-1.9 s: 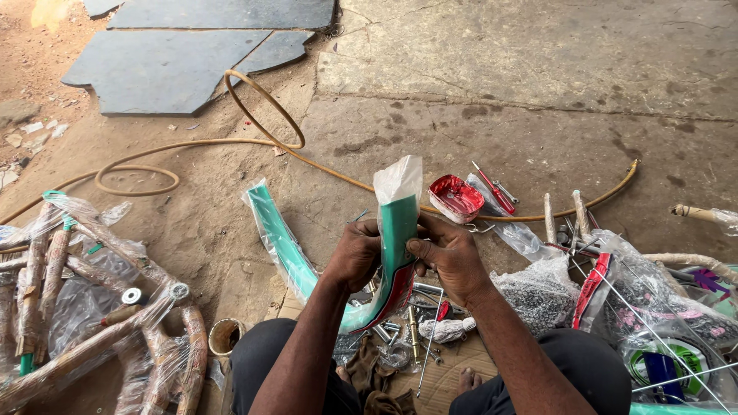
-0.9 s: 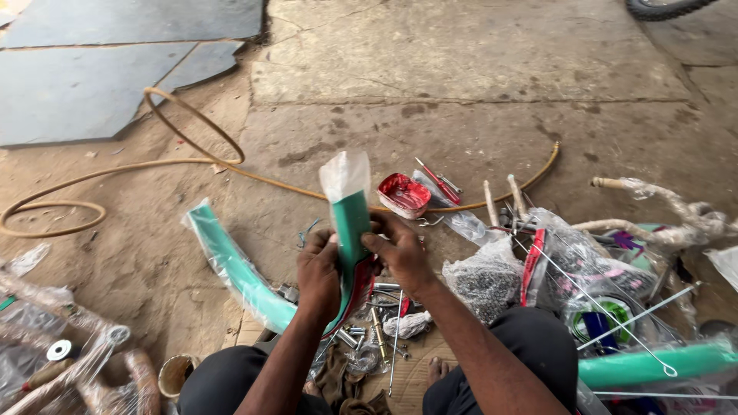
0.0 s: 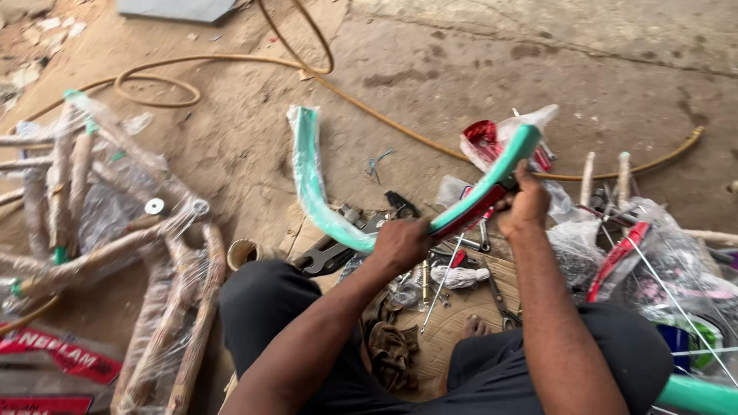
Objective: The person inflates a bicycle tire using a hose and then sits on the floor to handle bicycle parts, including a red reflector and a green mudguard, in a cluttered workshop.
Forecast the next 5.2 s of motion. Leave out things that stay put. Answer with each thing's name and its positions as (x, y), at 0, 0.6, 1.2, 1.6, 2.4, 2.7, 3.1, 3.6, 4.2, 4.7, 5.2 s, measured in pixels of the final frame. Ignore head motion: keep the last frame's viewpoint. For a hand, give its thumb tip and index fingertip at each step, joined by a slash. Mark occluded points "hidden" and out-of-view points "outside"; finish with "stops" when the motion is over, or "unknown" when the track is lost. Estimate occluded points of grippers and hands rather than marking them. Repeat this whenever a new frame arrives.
green mudguard in plastic wrap with red label: (371, 242) (447, 212) (453, 205) (472, 202) (498, 193) (497, 191) (492, 195) (462, 184) (444, 150) (426, 148) (393, 161)
left hand: (437, 238)/(423, 232) (458, 227)/(443, 211) (472, 160)/(473, 167) (486, 178)/(481, 182) (517, 199)/(503, 196) (511, 199)/(490, 202) (506, 202)/(479, 204) (488, 118)/(481, 126) (453, 216)/(447, 210) (466, 166)/(466, 161) (405, 162)/(401, 160)
right hand: (525, 156)/(511, 170) (499, 151)/(500, 147) (484, 138)/(511, 141) (500, 157)/(514, 162) (527, 182)/(541, 172) (525, 181)/(539, 172) (525, 181)/(536, 173) (496, 92)/(528, 57) (593, 43)/(606, 35) (649, 151)/(629, 143) (624, 61)/(605, 42)

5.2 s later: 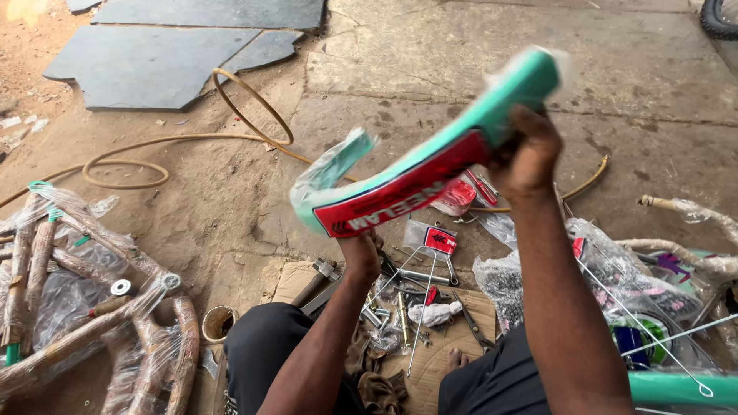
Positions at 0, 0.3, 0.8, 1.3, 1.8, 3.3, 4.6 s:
green mudguard in plastic wrap with red label: (357, 210) (366, 251) (403, 272) (420, 267) (425, 270) (428, 265) (418, 260)
small metal clip: hidden hidden hidden (387, 242) (414, 220) hidden hidden
left hand: (369, 211)/(365, 210) (389, 261)/(381, 261) (381, 235)/(382, 238) (385, 235)/(380, 222) (414, 223)/(419, 208) (416, 211)/(422, 206) (395, 179)/(400, 176)
right hand: (519, 114)/(505, 101) (443, 173)/(438, 138) (438, 219)/(441, 184) (451, 225)/(454, 187) (467, 225)/(469, 192) (451, 227)/(451, 193) (439, 219)/(436, 220)

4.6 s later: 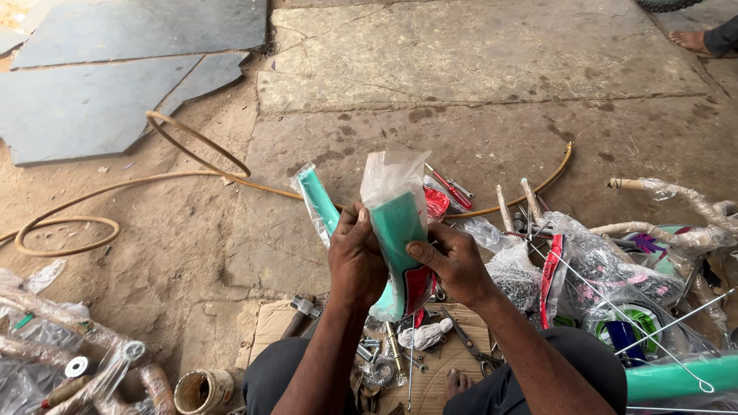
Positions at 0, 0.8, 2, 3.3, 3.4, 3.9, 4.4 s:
green mudguard in plastic wrap with red label: (398, 294) (381, 302) (419, 286) (409, 289) (410, 289) (401, 290) (407, 293)
left hand: (360, 212)/(366, 206) (312, 186)/(319, 177) (395, 202)/(425, 211) (412, 229)/(414, 227) (414, 229)/(416, 232) (359, 200)/(377, 222) (358, 214)/(369, 211)
right hand: (413, 247)/(411, 245) (381, 273)/(388, 269) (441, 224)/(451, 217) (426, 229)/(430, 206) (428, 229)/(425, 209) (429, 216)/(427, 204) (441, 218)/(437, 199)

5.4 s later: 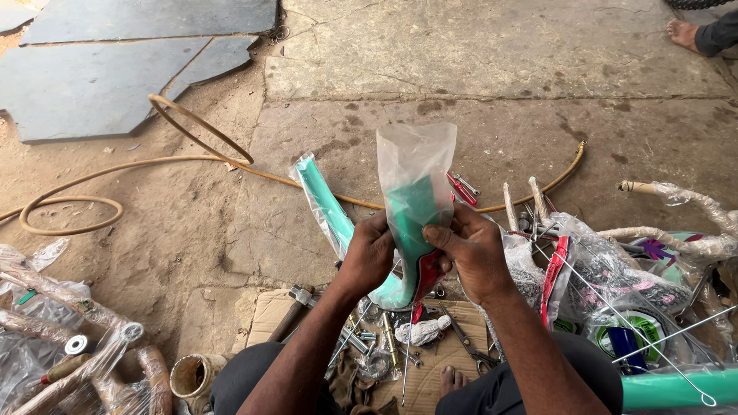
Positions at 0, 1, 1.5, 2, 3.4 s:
green mudguard in plastic wrap with red label: (401, 293) (399, 292) (396, 290) (402, 283) (408, 277)
left hand: (404, 219)/(415, 216) (405, 244)/(410, 240) (401, 241)/(405, 237) (410, 240)/(420, 224) (413, 237)/(413, 219)
right hand: (431, 231)/(429, 213) (425, 249)/(423, 229) (418, 246)/(417, 224) (427, 231)/(431, 214) (414, 224)/(425, 219)

